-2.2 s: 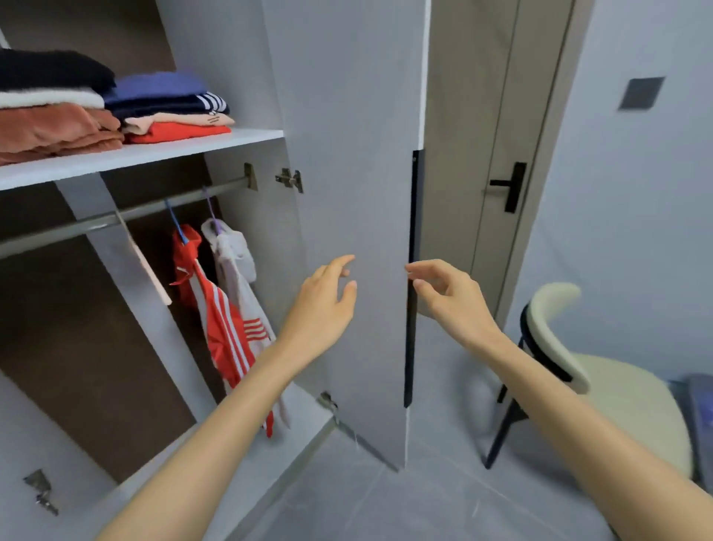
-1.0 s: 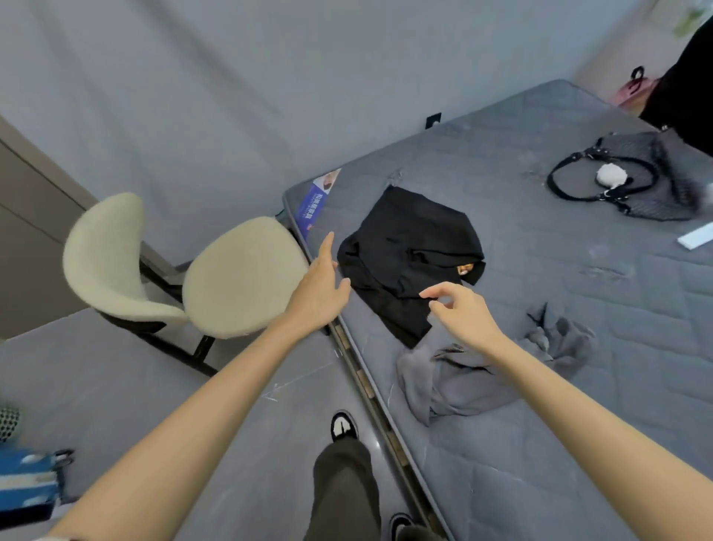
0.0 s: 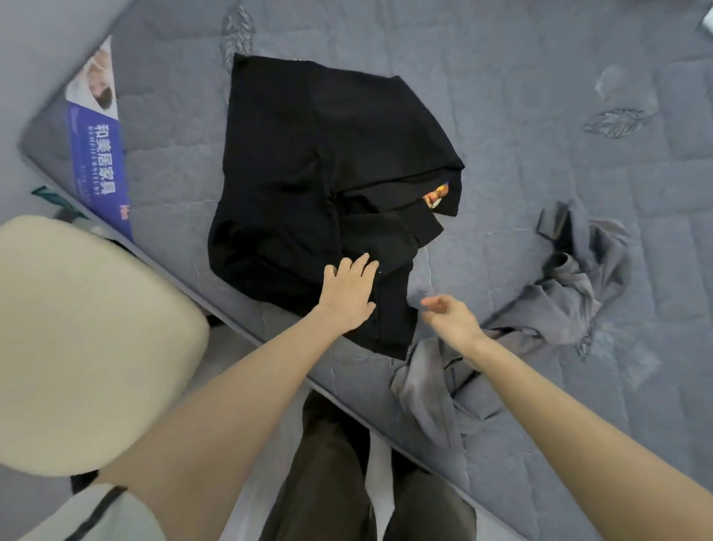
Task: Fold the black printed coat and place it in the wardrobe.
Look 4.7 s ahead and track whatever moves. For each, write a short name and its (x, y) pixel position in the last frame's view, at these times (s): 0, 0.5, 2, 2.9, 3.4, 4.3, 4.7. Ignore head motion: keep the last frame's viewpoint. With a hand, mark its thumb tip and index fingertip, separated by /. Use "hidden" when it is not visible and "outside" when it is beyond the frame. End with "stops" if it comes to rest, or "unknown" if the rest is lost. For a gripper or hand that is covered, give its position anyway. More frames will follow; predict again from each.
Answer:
black coat with bear-print sleeves: (329, 195) (326, 200) (377, 223) (477, 343) (455, 319) (439, 341) (423, 365)
left hand: (374, 299)/(371, 255) (320, 256)/(322, 251) (393, 350)/(384, 319) (539, 490)/(522, 451) (402, 323)/(393, 286) (408, 290)/(400, 232) (361, 458)/(324, 394)
right hand: (425, 314)/(422, 301) (375, 321)/(382, 312) (487, 353)/(463, 353) (642, 453)/(612, 422) (502, 317)/(511, 302) (469, 388)/(470, 379) (420, 444)/(377, 445)

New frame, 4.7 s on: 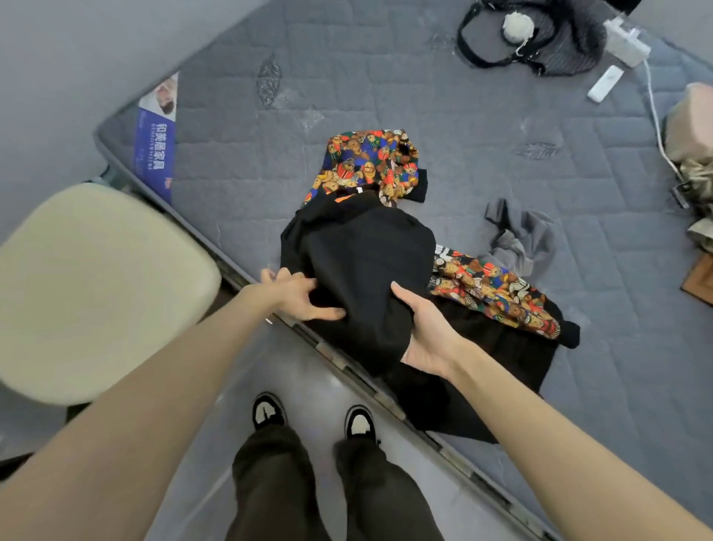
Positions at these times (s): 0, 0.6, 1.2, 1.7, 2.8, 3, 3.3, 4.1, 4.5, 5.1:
black coat with bear-print sleeves: (396, 284) (343, 318) (355, 324) (361, 323) (358, 313) (365, 302) (368, 291) (371, 277) (398, 242) (425, 227)
left hand: (346, 312)/(318, 301) (259, 301)/(269, 299) (288, 347)/(292, 345) (311, 332)/(318, 316) (237, 367)/(224, 373) (250, 363)/(238, 366) (266, 312)/(265, 316) (319, 197)/(301, 198) (382, 132)/(375, 137) (441, 143)/(439, 138)
right hand: (388, 287)/(358, 298) (313, 403)/(308, 392) (339, 404)/(333, 385) (332, 410)/(339, 371) (327, 338)/(353, 324) (319, 321)/(345, 314) (383, 262)/(392, 253) (388, 216)/(396, 217) (460, 167)/(459, 168) (470, 163)/(472, 173)

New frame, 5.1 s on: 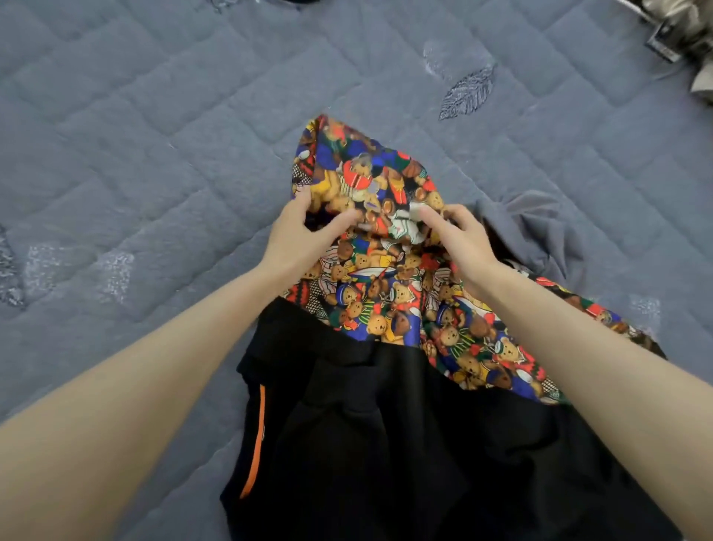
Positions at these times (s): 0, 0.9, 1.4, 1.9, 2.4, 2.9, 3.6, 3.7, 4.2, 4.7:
black coat with bear-print sleeves: (418, 374) (429, 409) (436, 450) (452, 496) (454, 486) outside outside (470, 524) outside outside
left hand: (350, 210)/(339, 196) (300, 229)/(314, 212) (300, 414)/(313, 360) (282, 466)/(313, 446) outside/(323, 525) outside outside outside outside outside
right hand: (414, 210)/(422, 216) (399, 254)/(389, 229) (396, 385)/(385, 329) (409, 447)/(373, 401) (425, 526)/(408, 516) outside outside outside outside outside

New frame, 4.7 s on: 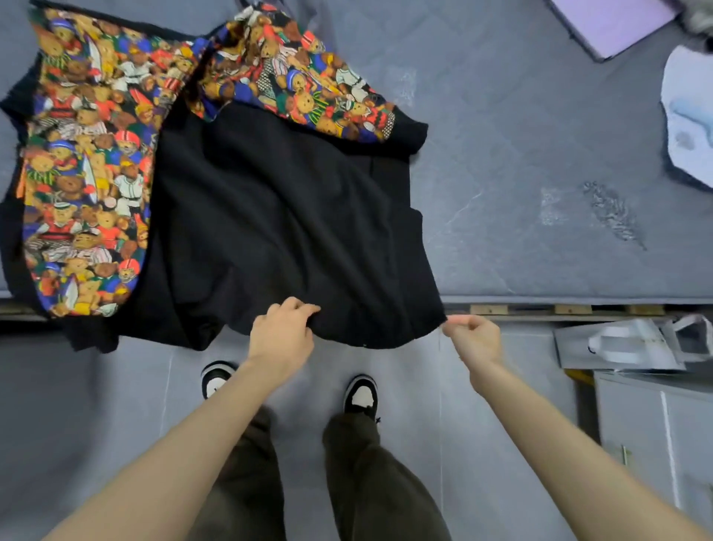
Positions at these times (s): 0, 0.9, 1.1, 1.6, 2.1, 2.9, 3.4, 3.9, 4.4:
black coat with bear-print sleeves: (223, 190) (218, 159) (223, 143) (253, 134) (254, 146) (227, 174) (199, 175) (163, 181) (188, 192)
left hand: (303, 319)/(317, 294) (322, 126)/(332, 75) (333, 108)/(333, 72) (356, 118)/(357, 79) (318, 142)/(317, 132) (67, 238)/(3, 241) (55, 227)/(24, 251) (24, 310)/(60, 344) (61, 345)/(43, 347)
right hand: (446, 327)/(443, 322) (427, 106)/(379, 132) (387, 82)/(380, 110) (436, 101)/(460, 122) (435, 122)/(454, 96) (83, 148)/(59, 117) (90, 159)/(39, 138) (97, 263)/(51, 257) (87, 244)/(44, 233)

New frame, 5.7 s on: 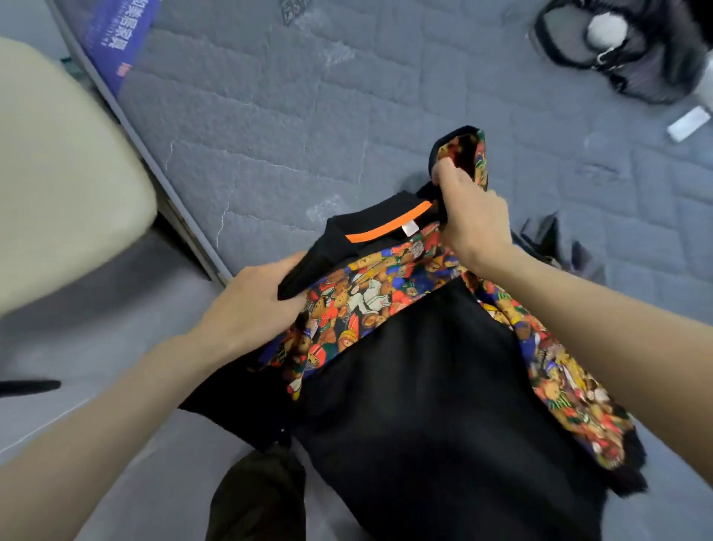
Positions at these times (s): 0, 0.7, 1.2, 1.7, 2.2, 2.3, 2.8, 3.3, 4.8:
black coat with bear-print sleeves: (429, 351) (472, 442) (458, 425) (461, 417) (421, 391) (398, 357) (295, 227) (316, 90) (340, 180)
left hand: (308, 294)/(324, 258) (425, 448)/(432, 426) (380, 395)/(346, 338) (345, 425)/(322, 393) (229, 336)/(222, 298) (188, 294)/(189, 254) outside outside (232, 105)/(216, 131)
right hand: (456, 212)/(441, 176) (553, 379)/(554, 372) (459, 328)/(434, 286) (465, 313)/(456, 287) (505, 256)/(502, 235) (492, 235)/(500, 202) (463, 100)/(424, 88) (472, 26)/outside (362, 204)/(369, 158)

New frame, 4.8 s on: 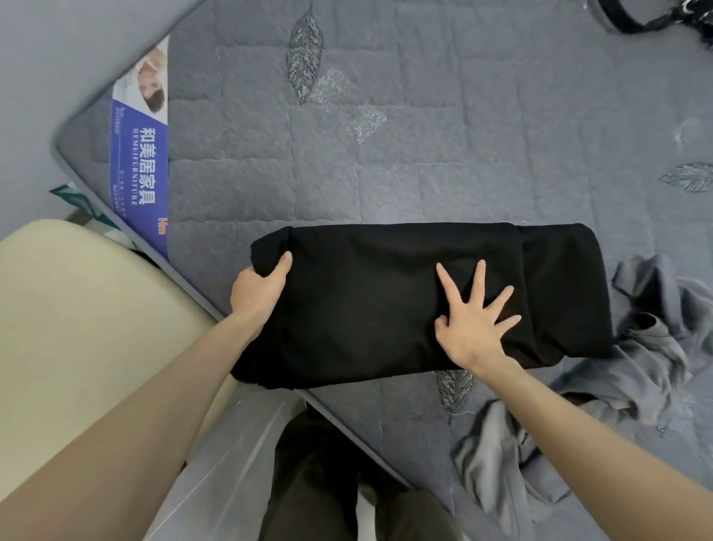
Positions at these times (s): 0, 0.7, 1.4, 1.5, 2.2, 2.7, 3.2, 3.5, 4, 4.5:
black coat with bear-print sleeves: (418, 301) (388, 293) (381, 290) (376, 293) (393, 295) (419, 301) outside (528, 318) (464, 329) (444, 315)
left hand: (288, 251)/(273, 267) (351, 248)/(353, 201) (408, 265)/(398, 229) (408, 266)/(399, 230) (466, 241)/(433, 243) (500, 202)/(489, 202) outside (478, 263)/(433, 275) (448, 290)/(407, 252) (422, 260)/(404, 238)
right hand: (444, 318)/(441, 264) (512, 257)/(534, 230) (545, 233)/(550, 259) (534, 247)/(547, 266) (469, 321)/(519, 340) (537, 287)/(562, 295) outside (595, 341)/(653, 309) (491, 343)/(556, 318) (482, 298)/(533, 300)

